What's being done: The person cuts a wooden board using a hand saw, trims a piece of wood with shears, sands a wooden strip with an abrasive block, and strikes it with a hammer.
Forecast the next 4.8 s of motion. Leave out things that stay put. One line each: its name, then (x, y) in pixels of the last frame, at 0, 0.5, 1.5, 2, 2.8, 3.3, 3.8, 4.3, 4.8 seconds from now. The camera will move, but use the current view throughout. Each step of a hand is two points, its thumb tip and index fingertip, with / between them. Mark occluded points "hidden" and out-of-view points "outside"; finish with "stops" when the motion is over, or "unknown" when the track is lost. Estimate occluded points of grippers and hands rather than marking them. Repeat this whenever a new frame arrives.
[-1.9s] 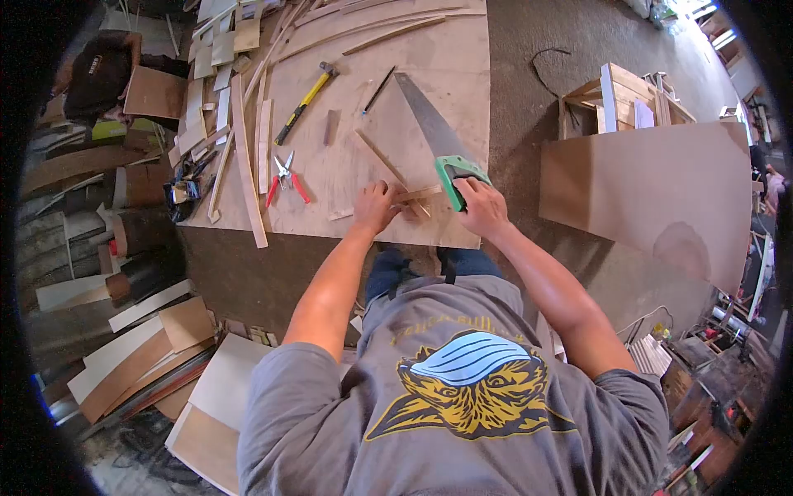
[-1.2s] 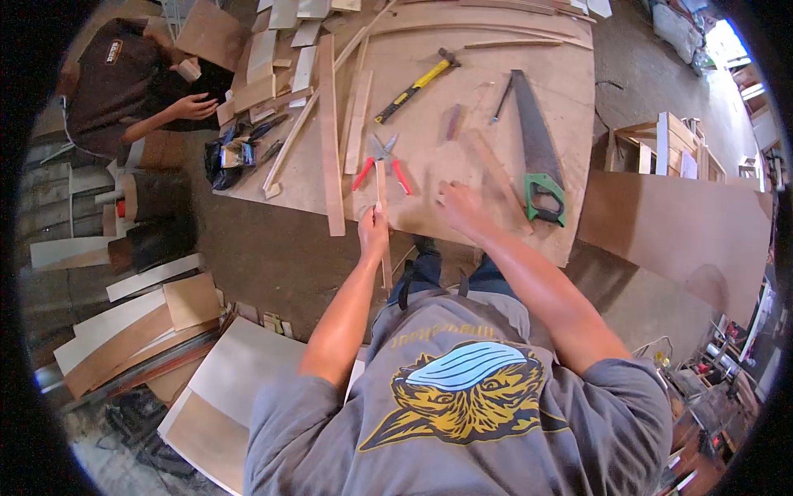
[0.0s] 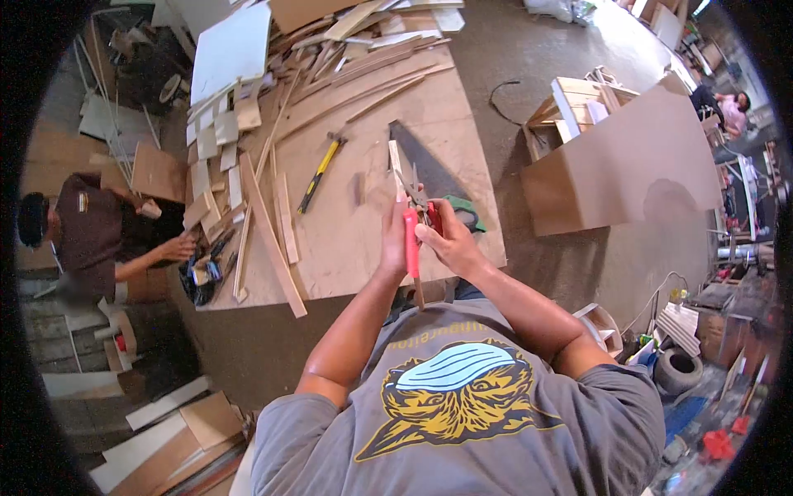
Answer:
red-handled shears: (419, 211) (511, 212) (480, 175) (477, 173) (466, 186) (452, 189) (443, 200) (390, 247) (360, 250)
thin wooden strip: (404, 217) (460, 204) (463, 200) (455, 202) (430, 216) (428, 220) (415, 232) (344, 261) (313, 300)
left hand: (399, 194)/(420, 190) (472, 185)/(471, 197) (476, 190)/(473, 198) (466, 183)/(466, 192) (441, 187)/(449, 204) (437, 197)/(446, 208) (425, 206)/(434, 216) (351, 244)/(347, 251) (315, 283)/(314, 289)
right hand: (417, 225)/(423, 212) (517, 213)/(497, 205) (472, 186)/(482, 181) (472, 176)/(480, 175) (455, 193)/(468, 187) (440, 199)/(465, 190) (428, 209)/(451, 202) (375, 262)/(391, 248) (355, 260)/(357, 234)

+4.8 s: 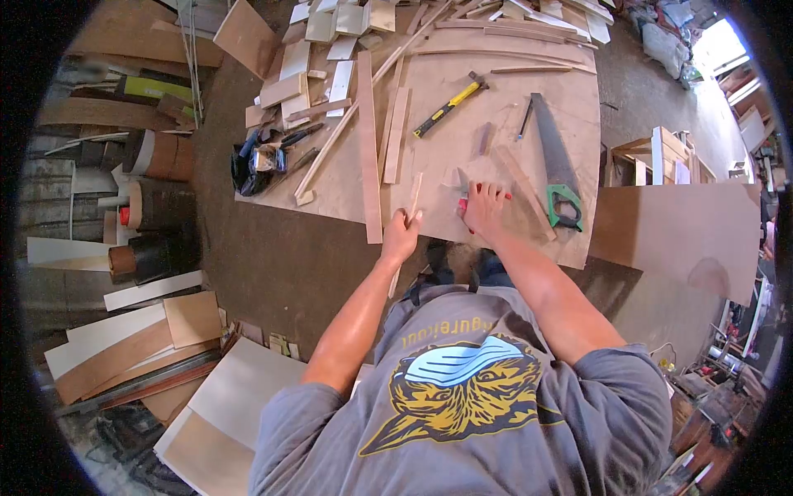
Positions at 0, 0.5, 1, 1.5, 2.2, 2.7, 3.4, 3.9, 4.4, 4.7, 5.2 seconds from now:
thin wooden strip: (405, 232) (414, 210) (413, 181) (384, 151) (375, 154) stops
pale wooden strip: (527, 191) (527, 191) (527, 191) (527, 191) (527, 191) (530, 183) (459, 167) (462, 158) (446, 166) (414, 171) (424, 209)
long wide plywood strip: (368, 146) (368, 146) (367, 138) (356, 131) (348, 137) stops
small brown abrasive block: (486, 138) (486, 138) (486, 138) (486, 138) (486, 138) (486, 138) (487, 134) (493, 155) (471, 155) (415, 179) (445, 211)
left hand: (418, 214)/(410, 220) (419, 187)/(419, 193) (382, 229)/(356, 214) (339, 212)/(325, 201) (376, 175)/(363, 168) (424, 179)/(416, 171) (449, 190)/(452, 199) (445, 186)/(456, 196) (423, 188)/(435, 208) (389, 194)/(403, 214) (391, 228)/(395, 246)
right hand: (462, 207)/(475, 182) (414, 235)/(412, 222) (406, 187)/(415, 185) (384, 163)/(400, 153) (425, 196)/(435, 191) (533, 210)/(541, 203) (483, 152)/(488, 144) (499, 159)/(497, 150) (474, 168)/(463, 147) (434, 198)/(414, 180) (434, 226)/(423, 207)

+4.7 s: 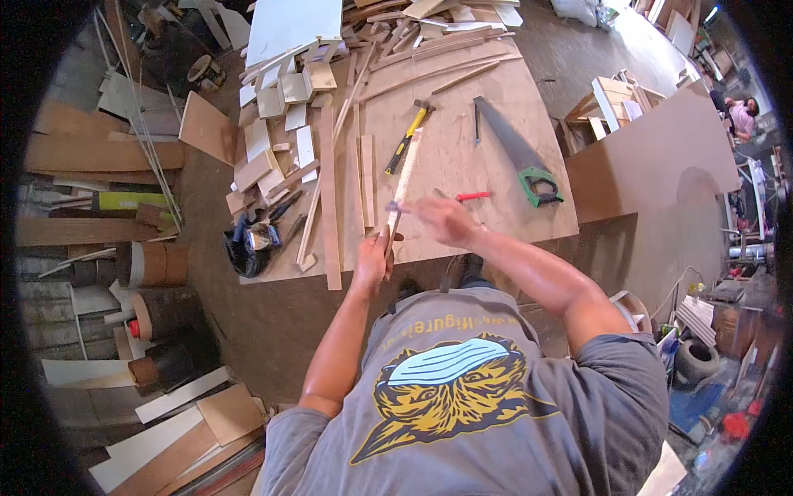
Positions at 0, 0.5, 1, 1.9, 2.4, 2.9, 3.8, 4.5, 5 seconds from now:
pale wooden strip: (399, 200) (421, 226) (493, 273) (466, 351) (430, 371) (448, 387) (543, 382) (524, 376) (523, 384)
small brown abrasive block: (401, 208) (437, 226) (494, 262) (465, 339) (436, 348) (470, 363) (552, 368) (539, 365) (560, 348)
left hand: (384, 228)/(402, 241) (396, 255)/(405, 271) (464, 299)/(462, 312) (434, 374)/(429, 383) (394, 383)/(398, 398) (410, 392)/(411, 407) (502, 411)/(500, 412) (487, 409)/(484, 403) (485, 411)/(480, 405)
right hand: (424, 216)/(402, 207) (432, 239)/(417, 226) (508, 280)/(504, 267) (488, 366)/(478, 357) (447, 385)/(439, 375) (479, 399)/(473, 391) (580, 400)/(587, 393) (546, 401)/(548, 394) (550, 386)/(551, 376)

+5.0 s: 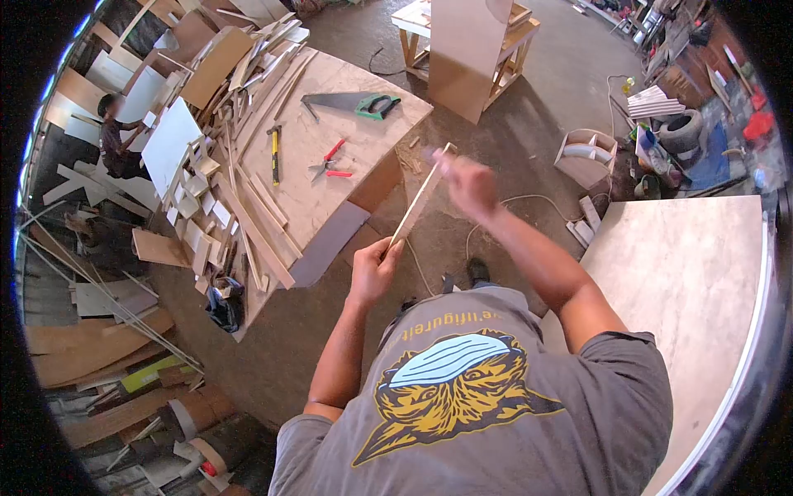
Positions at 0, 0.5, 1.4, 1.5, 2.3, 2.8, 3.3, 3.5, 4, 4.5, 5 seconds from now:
pale wooden strip: (419, 201) (420, 198) (413, 200) (413, 200) (395, 241) (386, 245) (388, 245) (390, 243) (387, 247) (381, 253) (375, 252)
small brown abrasive block: (436, 157) (444, 158) (403, 217) (424, 169) (414, 168) (406, 178) (395, 183) (401, 168) (401, 177) (437, 149) (407, 186)
left hand: (399, 244)/(400, 248) (400, 243)/(407, 254) (396, 243)/(405, 252) (398, 245)/(406, 252) (386, 242)/(401, 255) (388, 215)/(398, 240) (386, 218)/(396, 240) (389, 221)/(397, 244) (386, 225)/(395, 247) (379, 231)/(387, 262) (349, 231)/(374, 263)
right hand: (438, 178)/(424, 168) (451, 178)/(434, 164) (424, 217)/(409, 212) (438, 174)/(425, 163) (421, 174)/(415, 170) (421, 188)/(408, 174) (418, 192)/(402, 179) (422, 180)/(409, 165) (415, 199)/(400, 188) (447, 158)/(443, 141) (417, 191)/(415, 178)

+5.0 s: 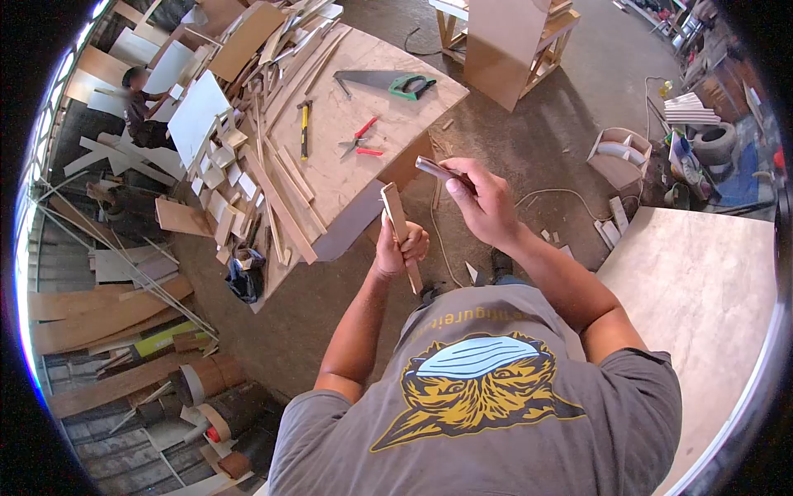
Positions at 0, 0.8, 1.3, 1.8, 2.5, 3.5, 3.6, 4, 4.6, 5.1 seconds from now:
red-handled shears: (361, 143) (361, 143) (361, 143) (362, 140) (328, 145) (398, 97) (400, 92) (392, 99) (378, 106) (385, 115)
pale wooden strip: (401, 237) (321, 266) (321, 211) (316, 172) (265, 198) (353, 122) (357, 117) (351, 125) (341, 141) (334, 146)
small brown abrasive block: (440, 172) (340, 206) (336, 173) stops
left hand: (376, 214)/(400, 248) (313, 238)/(325, 242) (321, 193)/(328, 202) (316, 159)/(324, 167) (288, 184)/(278, 176) (359, 109)/(362, 118) (362, 104)/(365, 114) (360, 113)/(359, 122) (351, 130)/(352, 132) (361, 131)/(358, 131)
right hand: (450, 180)/(448, 166) (337, 215)/(340, 207) (335, 174)/(345, 165) (371, 146)/(366, 128) (321, 166)/(320, 141) (414, 97)/(400, 69) (416, 92)/(403, 64) (406, 100)/(398, 75) (393, 107)/(387, 85) (399, 113)/(394, 93)

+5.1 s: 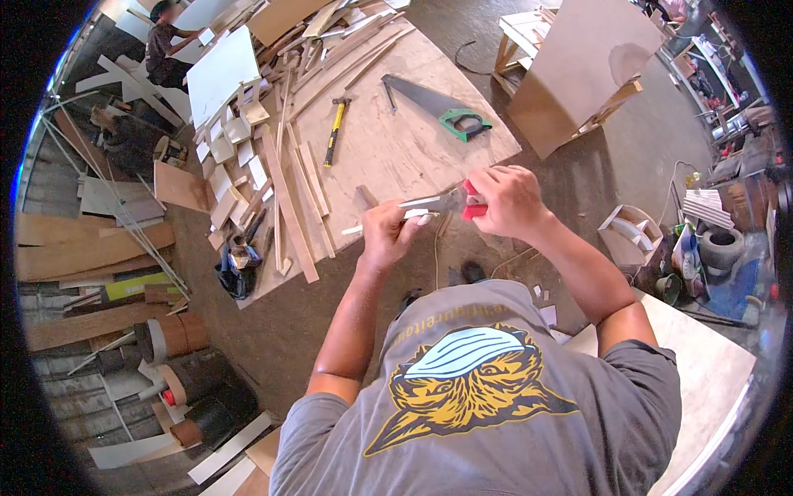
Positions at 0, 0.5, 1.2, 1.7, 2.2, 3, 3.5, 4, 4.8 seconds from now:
red-handled shears: (454, 201) (457, 196) (460, 212) (460, 206) (461, 210) (458, 205) (473, 189) (466, 182) (456, 197)
pale wooden strip: (387, 221) (397, 209) (398, 220) (395, 221) (387, 226) (400, 210) (397, 232) (393, 232) (391, 237)
left hand: (424, 214)/(418, 210) (408, 203)/(409, 213) (413, 214)/(411, 219) (419, 211)/(415, 212) (420, 217)/(415, 215) (408, 201)/(412, 213) (395, 192)/(409, 212) (381, 191)/(399, 185) (404, 206)/(416, 215)
right hand: (473, 208)/(476, 185) (473, 212)/(479, 186) (474, 223)/(480, 198) (473, 221)/(478, 194) (481, 221)/(486, 200) (468, 222)/(477, 201) (480, 204)/(489, 179) (476, 201)/(484, 175) (471, 212)/(477, 185)

